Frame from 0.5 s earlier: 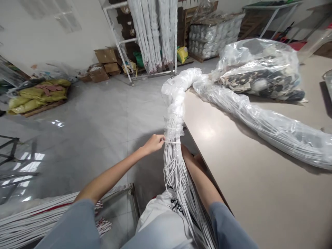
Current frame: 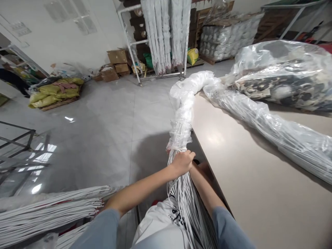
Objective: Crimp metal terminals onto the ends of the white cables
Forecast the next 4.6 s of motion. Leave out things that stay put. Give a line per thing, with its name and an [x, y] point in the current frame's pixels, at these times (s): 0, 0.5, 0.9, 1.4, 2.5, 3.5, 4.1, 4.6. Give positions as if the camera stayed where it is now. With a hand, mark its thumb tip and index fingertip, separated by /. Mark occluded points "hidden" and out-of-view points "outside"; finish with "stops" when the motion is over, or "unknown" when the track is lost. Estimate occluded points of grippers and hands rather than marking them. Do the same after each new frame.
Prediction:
white tie strip: [177, 151] [176, 150] [175, 150] [173, 149] [181, 152] [175, 161] [174, 164] [176, 153]
left hand: [189, 159]/[194, 157] [190, 159]/[193, 157] [187, 156]/[190, 154] [169, 139]/[171, 138] [173, 164]/[177, 165] [170, 159]/[172, 158] [177, 157]/[179, 151] [168, 150]/[173, 150]

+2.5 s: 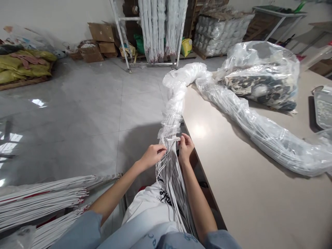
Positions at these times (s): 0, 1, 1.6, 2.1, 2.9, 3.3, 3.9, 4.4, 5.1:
white cable bundle in plastic sleeve: [171, 125] [171, 126] [171, 125] [171, 124] [173, 118] [172, 121] [172, 120] stops
white tie strip: [173, 140] [166, 149] [165, 151] [167, 141] [173, 130] [173, 137] [166, 133] stops
left hand: [165, 151]/[168, 152] [161, 147]/[163, 146] [168, 145]/[170, 140] [160, 138]/[164, 138] [168, 136]/[167, 140] [166, 134]/[166, 139] stops
right hand: [182, 136]/[181, 134] [170, 143]/[163, 139] [168, 148]/[162, 141] [174, 142]/[169, 137] [176, 127]/[172, 127] [176, 143]/[176, 139] [168, 138]/[165, 132] [169, 139]/[169, 140] [171, 132]/[169, 130]

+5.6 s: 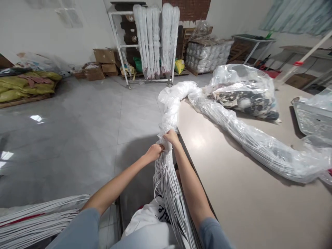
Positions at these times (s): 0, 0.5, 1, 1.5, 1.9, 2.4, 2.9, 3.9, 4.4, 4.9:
left hand: [161, 150]/[164, 151] [162, 149]/[163, 151] [162, 146]/[161, 150] [162, 148]/[162, 152] [162, 146]/[162, 150] [162, 146]/[163, 149] [162, 147]/[160, 151] [159, 146]/[159, 146] [157, 147]/[156, 151] [157, 150]/[149, 155]
right hand: [163, 135]/[166, 136] [174, 132]/[171, 129] [164, 151]/[162, 147] [164, 152]/[163, 153] [167, 151]/[163, 150] [167, 150]/[165, 150] [167, 154]/[168, 161] [174, 157]/[174, 163] [173, 148]/[171, 151] unknown

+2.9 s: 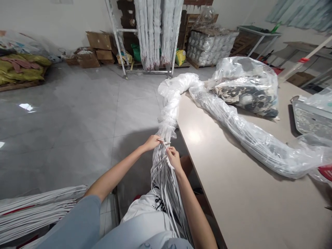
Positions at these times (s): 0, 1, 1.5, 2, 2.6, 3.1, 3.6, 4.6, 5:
white tie strip: [165, 146] [164, 144] [165, 145] [163, 145] [164, 145] [164, 144] [155, 142] [153, 134] [152, 138]
left hand: [161, 141]/[159, 145] [158, 140]/[157, 139] [156, 141]/[155, 145] [156, 144]/[147, 149] [153, 145]/[146, 150] [152, 144]/[145, 148] [148, 143]/[144, 150] [162, 136]/[163, 138] [161, 135]/[161, 134]
right hand: [166, 148]/[167, 155] [174, 151]/[173, 157] [173, 142]/[170, 146] unknown

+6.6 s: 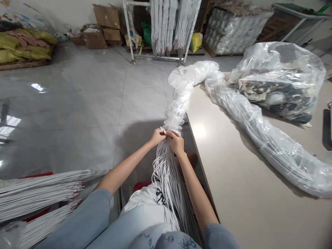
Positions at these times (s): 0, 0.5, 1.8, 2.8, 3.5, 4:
right hand: [170, 136]/[166, 132] [170, 138]/[167, 135] [170, 136]/[169, 132] [172, 136]/[173, 135] [171, 136]/[169, 134] [170, 136]/[169, 133]

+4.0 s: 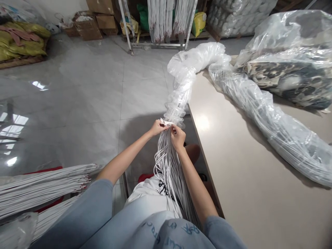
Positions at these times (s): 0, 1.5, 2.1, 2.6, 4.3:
white cable bundle in plastic sleeve: [174, 112] [174, 113] [174, 113] [174, 114] [174, 125]
white tie strip: [167, 123] [167, 125] [169, 128] [169, 128] [171, 134]
left hand: [171, 127]/[167, 128] [170, 128]/[169, 128] [169, 126]/[168, 128] [166, 124]/[167, 127] [178, 164]/[180, 155]
right hand: [172, 129]/[170, 125] [172, 130]/[171, 132] [171, 135]/[170, 139] [171, 136]/[171, 140] unknown

